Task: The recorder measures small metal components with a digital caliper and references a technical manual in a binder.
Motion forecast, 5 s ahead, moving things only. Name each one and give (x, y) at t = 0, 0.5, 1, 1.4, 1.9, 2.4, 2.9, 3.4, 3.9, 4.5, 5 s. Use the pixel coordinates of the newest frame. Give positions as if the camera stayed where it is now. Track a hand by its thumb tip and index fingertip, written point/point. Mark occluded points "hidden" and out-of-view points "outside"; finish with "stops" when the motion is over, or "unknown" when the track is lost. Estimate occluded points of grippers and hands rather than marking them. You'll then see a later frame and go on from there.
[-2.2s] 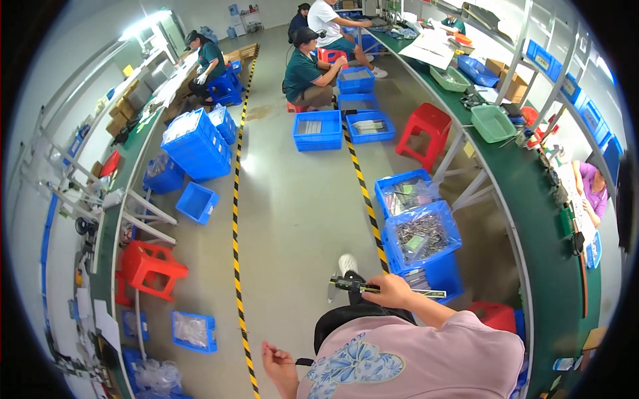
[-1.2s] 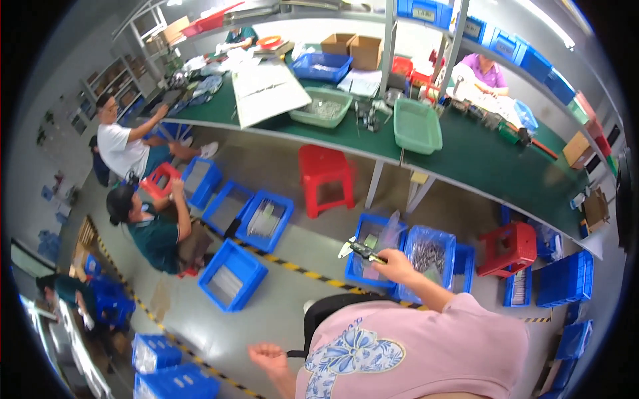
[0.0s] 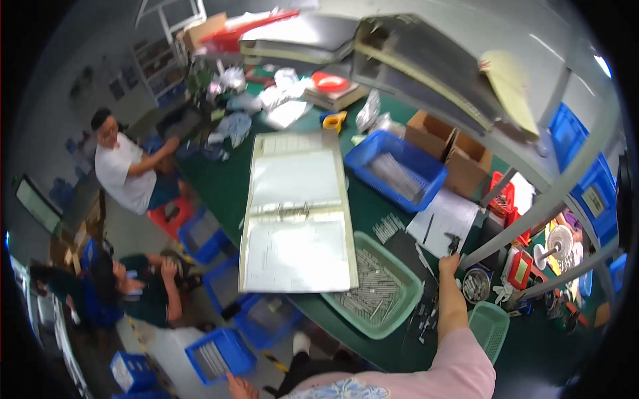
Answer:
beige ring binder with drawings: (297, 210) (297, 210) (292, 202) (321, 201) (332, 204) (308, 202) stops
black lever-arch binder with labeled spine: (298, 35) (298, 35) (298, 35) (298, 35) (298, 35) (298, 35) (298, 35) (301, 32) (312, 38) outside (302, 179)
left hand: (230, 372)/(239, 383) (236, 301)/(248, 309) (259, 288)/(257, 296) (322, 301)/(325, 309) (363, 301)/(366, 313) (319, 280)/(316, 290) (303, 281)/(307, 287) (255, 246)/(259, 252) (248, 261)/(252, 265) (221, 262)/(229, 265) (217, 187)/(251, 208)
right hand: (447, 257)/(454, 252) (438, 254)/(442, 253) (386, 254)/(387, 259) (423, 221)/(430, 221) (445, 193)/(447, 183) (470, 59)/(487, 48) (359, 50)/(346, 22) (343, 49)/(326, 28) (349, 42)/(350, 58) outside (466, 262)/(441, 223)

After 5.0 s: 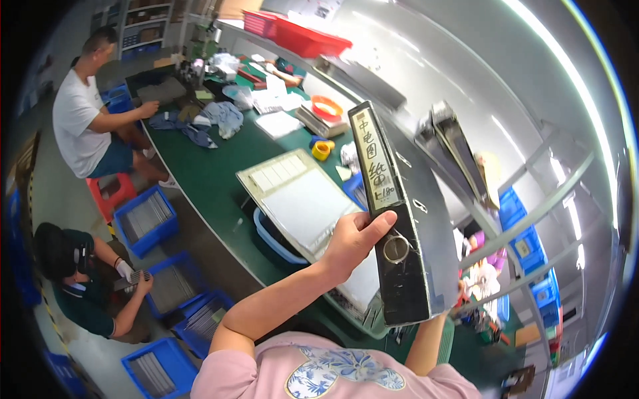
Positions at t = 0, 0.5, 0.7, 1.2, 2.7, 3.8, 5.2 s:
black lever-arch binder with labeled spine: (409, 214) (411, 251) (378, 244) (319, 236) (347, 290) (352, 273) (327, 264)
left hand: (393, 211)/(394, 231) (406, 269)/(403, 268) (351, 245)/(357, 249) (257, 216)/(286, 214) (306, 268)/(294, 277) (309, 286)/(312, 276) (329, 287)/(325, 282)
right hand: (467, 271)/(454, 251) (443, 310)/(430, 297) (433, 293)/(418, 280) (408, 287)/(393, 269) (374, 343)/(368, 330) (404, 308)/(401, 293) (366, 330)/(383, 320)

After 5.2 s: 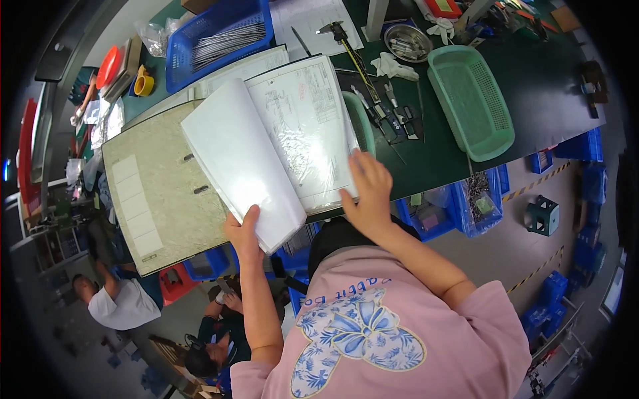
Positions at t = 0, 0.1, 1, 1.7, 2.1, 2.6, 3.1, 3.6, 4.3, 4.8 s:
left hand: (253, 206)/(250, 198) (256, 204)/(254, 196) (185, 224)/(194, 216) (238, 192)/(251, 176) (216, 203)/(226, 182) (231, 196)/(242, 177) (236, 195)/(247, 175) (259, 193)/(268, 179) (267, 198)/(266, 187) (234, 210)/(234, 199)
right hand: (345, 192)/(352, 159) (322, 204)/(320, 169) (370, 188)/(369, 157) (368, 189)/(367, 155) (373, 190)/(366, 162) (379, 192)/(367, 162) (376, 191)/(366, 158) (296, 203)/(295, 170) (297, 201)/(293, 186) (366, 168)/(363, 170)

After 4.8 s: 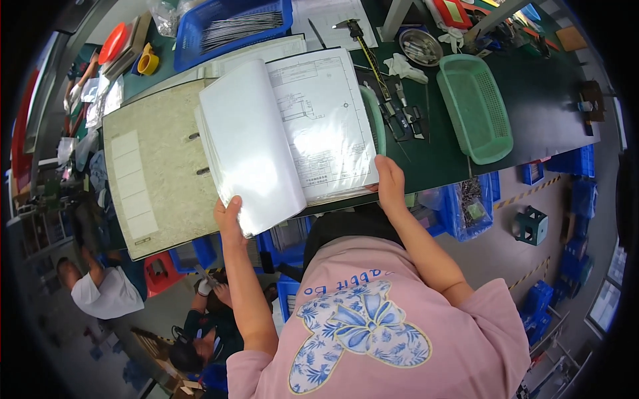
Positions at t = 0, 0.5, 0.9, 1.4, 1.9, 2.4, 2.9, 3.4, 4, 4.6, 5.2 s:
small metal pin: hidden hidden hidden hidden hidden hidden (324, 192) (331, 215) (339, 238) (325, 174) (314, 158)
left hand: (237, 196)/(237, 185) (186, 217)/(177, 215) (312, 232)/(320, 224) (323, 199)/(332, 184) (316, 199)/(317, 179) (316, 198)/(320, 181) (322, 199)/(326, 186) (349, 225)/(351, 206) (341, 244)/(340, 224) (327, 180)/(327, 161) (319, 154)/(322, 145)
right hand: (373, 162)/(369, 164) (369, 177)/(380, 168) (385, 184)/(395, 178) (360, 153)/(352, 143) (351, 144)/(344, 136) (331, 139)/(315, 128) (343, 186)/(329, 179) (360, 226)/(350, 213) (351, 237)/(348, 234) (335, 172)/(336, 166) (325, 154)/(318, 141)

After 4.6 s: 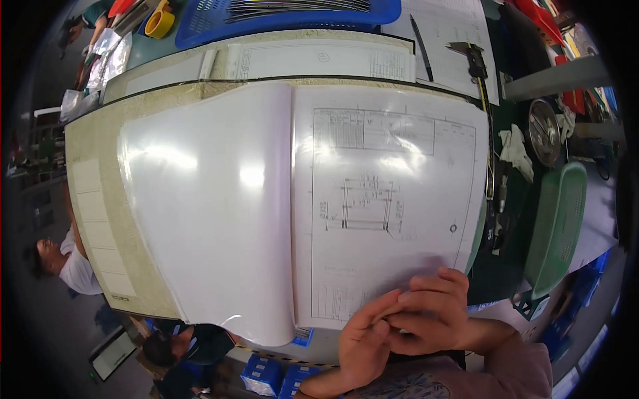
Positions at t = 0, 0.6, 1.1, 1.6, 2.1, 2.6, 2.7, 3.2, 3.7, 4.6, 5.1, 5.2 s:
small metal pin: (382, 318) (378, 297) (379, 303) (379, 312) (379, 320) (379, 328) (376, 329) (365, 334) (366, 335) hidden hidden hidden
left hand: (382, 327)/(391, 291) (387, 297)/(392, 261) (385, 304)/(393, 267) (387, 313)/(388, 273) (389, 329)/(399, 290) (384, 332)/(395, 289) (382, 335)/(393, 291) (372, 337)/(379, 294) (376, 343)/(385, 300) (382, 351)/(389, 309) (383, 343)/(394, 326) (377, 344)/(388, 331)
right hand: (397, 323)/(403, 319) (395, 296)/(394, 280) (397, 304)/(395, 286) (392, 314)/(392, 306) (394, 327)/(391, 318) (398, 329)/(399, 320) (399, 333)/(402, 324) (382, 338)/(382, 332) (386, 338)/(382, 332) (387, 345)/(386, 343) (398, 346)/(397, 339) (398, 347)/(397, 339)

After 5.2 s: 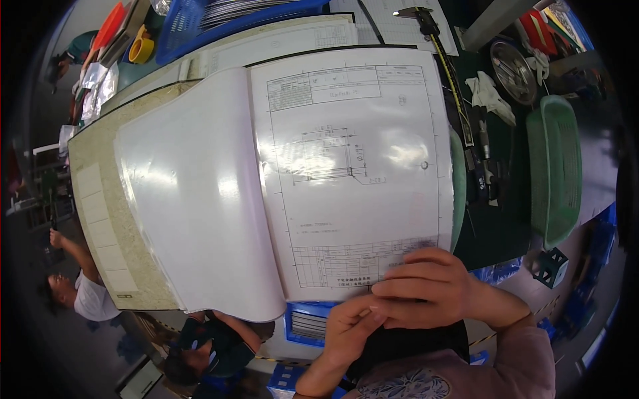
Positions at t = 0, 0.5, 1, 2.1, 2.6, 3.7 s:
black lever-arch binder with labeled spine: (263, 185) (268, 186) (243, 182) (310, 124) (329, 107) (341, 158)
left hand: (376, 316)/(386, 300) (233, 315)/(238, 314) (239, 289)/(252, 305) (306, 280)/(312, 284) (182, 303)/(184, 290) (241, 285)/(261, 272)
right hand: (396, 313)/(390, 301) (450, 258)/(458, 218) (420, 222)/(436, 177) (453, 171)/(439, 157) (457, 167)/(433, 159) (451, 199)/(425, 170)

